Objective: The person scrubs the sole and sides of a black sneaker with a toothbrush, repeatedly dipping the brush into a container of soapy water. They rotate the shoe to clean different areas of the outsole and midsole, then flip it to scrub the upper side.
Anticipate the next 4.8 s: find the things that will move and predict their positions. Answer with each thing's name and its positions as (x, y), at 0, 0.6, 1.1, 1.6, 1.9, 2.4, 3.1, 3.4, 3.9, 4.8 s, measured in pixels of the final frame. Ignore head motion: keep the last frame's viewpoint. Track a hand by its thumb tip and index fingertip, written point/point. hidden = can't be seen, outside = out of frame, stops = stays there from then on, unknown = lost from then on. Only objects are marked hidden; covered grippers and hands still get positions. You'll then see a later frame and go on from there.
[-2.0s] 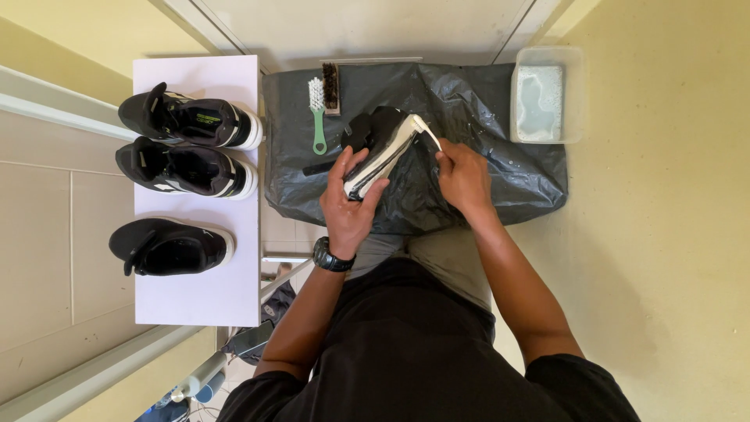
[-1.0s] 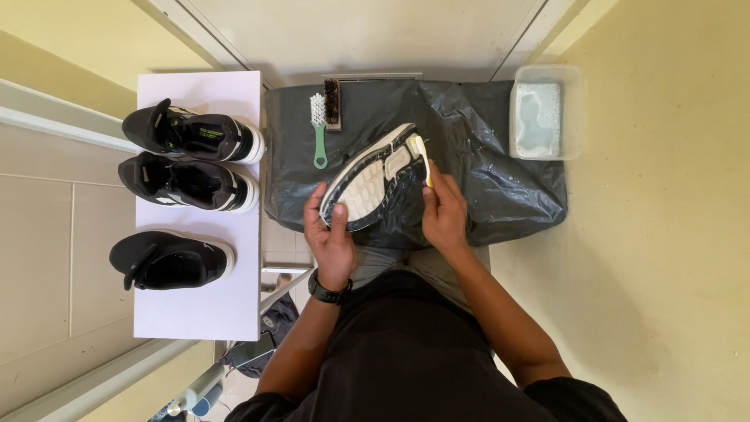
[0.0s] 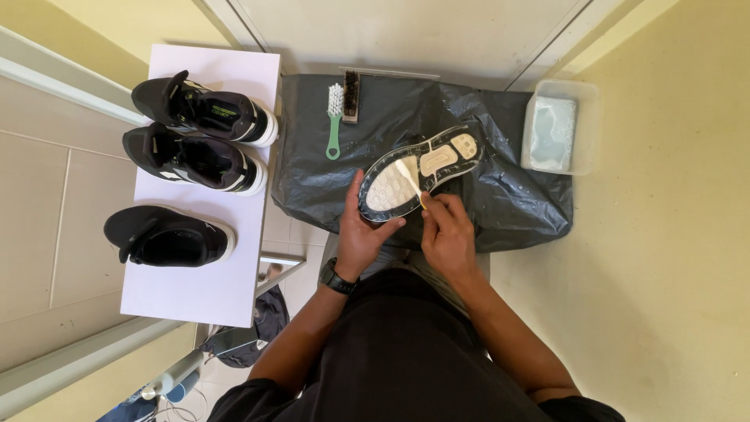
white and yellow toothbrush: (416, 188) (408, 201) (438, 180) (394, 225) (424, 195) (426, 188) (417, 189) (446, 179) (397, 221) (450, 176)
left hand: (400, 220)/(351, 170) (407, 222)/(367, 172) (405, 222)/(366, 174) stops
right hand: (424, 209)/(419, 199) (425, 219)/(414, 212) (450, 213)/(444, 190) (420, 244)/(403, 231) (440, 219)/(429, 201) (438, 215)/(431, 199) (432, 214)/(425, 197) (453, 207)/(451, 188) (425, 232)/(406, 224) (460, 207)/(458, 186)

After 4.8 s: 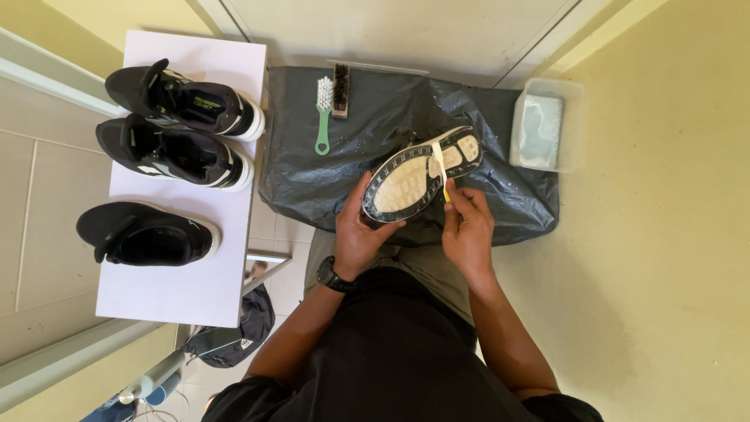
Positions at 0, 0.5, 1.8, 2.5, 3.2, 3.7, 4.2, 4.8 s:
white and yellow toothbrush: (443, 172) (391, 222) (438, 207) (403, 229) (450, 186) (434, 216) (437, 174) (476, 147)
left hand: (403, 221)/(364, 172) (402, 223)/(363, 174) (396, 218)/(369, 180) (396, 219)/(369, 181) (398, 220)/(369, 182) (398, 219)/(371, 181) (399, 221)/(374, 184) (389, 224)/(363, 188)
right hand: (453, 204)/(451, 182) (428, 231)/(405, 223) (450, 226)/(444, 214) (424, 247)/(412, 233) (462, 208)/(456, 195) (451, 230)/(442, 221) (451, 191)/(445, 178) (481, 170)/(481, 154)

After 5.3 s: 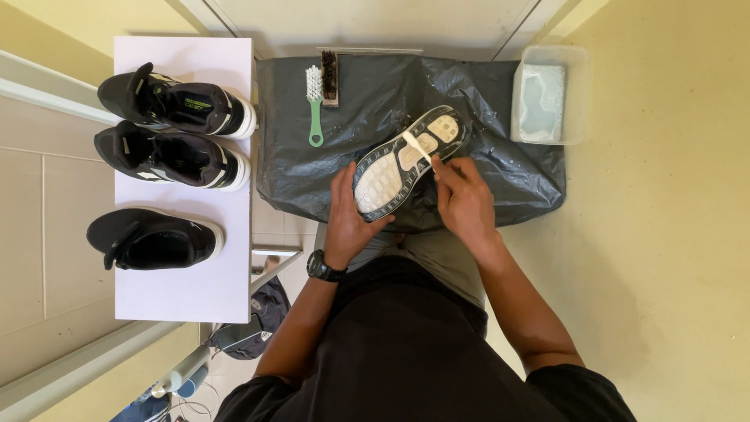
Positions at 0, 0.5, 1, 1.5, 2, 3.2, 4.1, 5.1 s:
white and yellow toothbrush: (425, 155) (445, 141) (475, 144) (432, 188) (459, 167) (423, 156) (472, 152) (467, 156)
right hand: (439, 175)/(431, 160) (454, 161)/(449, 146) (483, 169)/(481, 153) (444, 208)/(437, 194) (468, 187)/(464, 172) (439, 174)/(431, 162) (476, 176)/(475, 164) (474, 179)/(473, 165)

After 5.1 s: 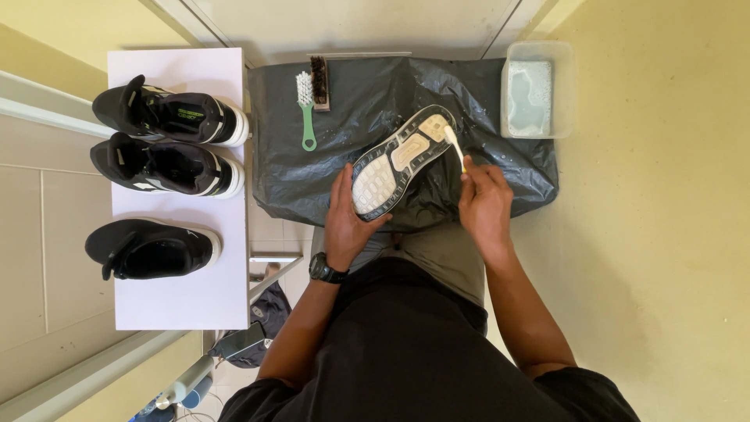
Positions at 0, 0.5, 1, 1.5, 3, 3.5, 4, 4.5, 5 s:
white and yellow toothbrush: (458, 154) (452, 127) (411, 162) (438, 152) (444, 161) (415, 165) (417, 166) (426, 159) (405, 184)
left hand: (392, 216)/(346, 163) (391, 216)/(347, 164) (391, 216)/(348, 165) (392, 215)/(347, 163) (393, 217)/(349, 164) (393, 217)/(350, 164) (395, 215)/(351, 162) (394, 215)/(355, 157) (400, 210)/(366, 147)
right hand: (466, 176)/(465, 162) (460, 149)/(457, 132) (424, 183)/(417, 168) (446, 173)/(444, 158) (455, 185)/(451, 167) (427, 182)/(420, 169) (431, 181)/(422, 172) (438, 178)/(431, 161) (418, 200)/(411, 187)

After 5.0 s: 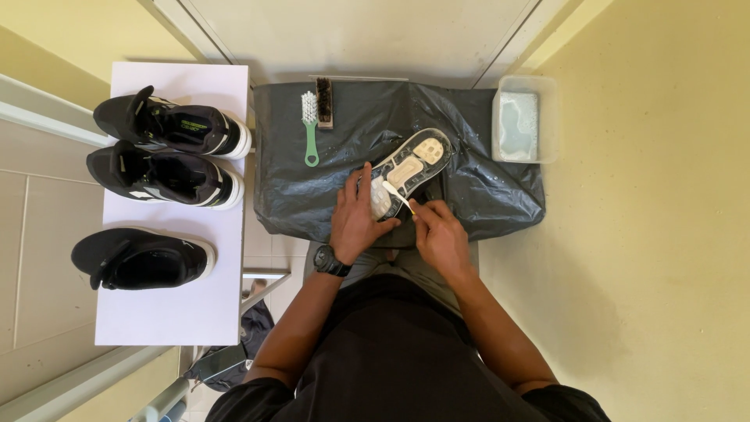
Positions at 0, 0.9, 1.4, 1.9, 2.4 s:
white and yellow toothbrush: (404, 200) (416, 187) (419, 190) (423, 175) (425, 163)
right hand: (416, 216)/(409, 203) (426, 207)/(423, 193) (428, 211)/(425, 196) (430, 197)/(429, 180) (434, 180)/(432, 165)

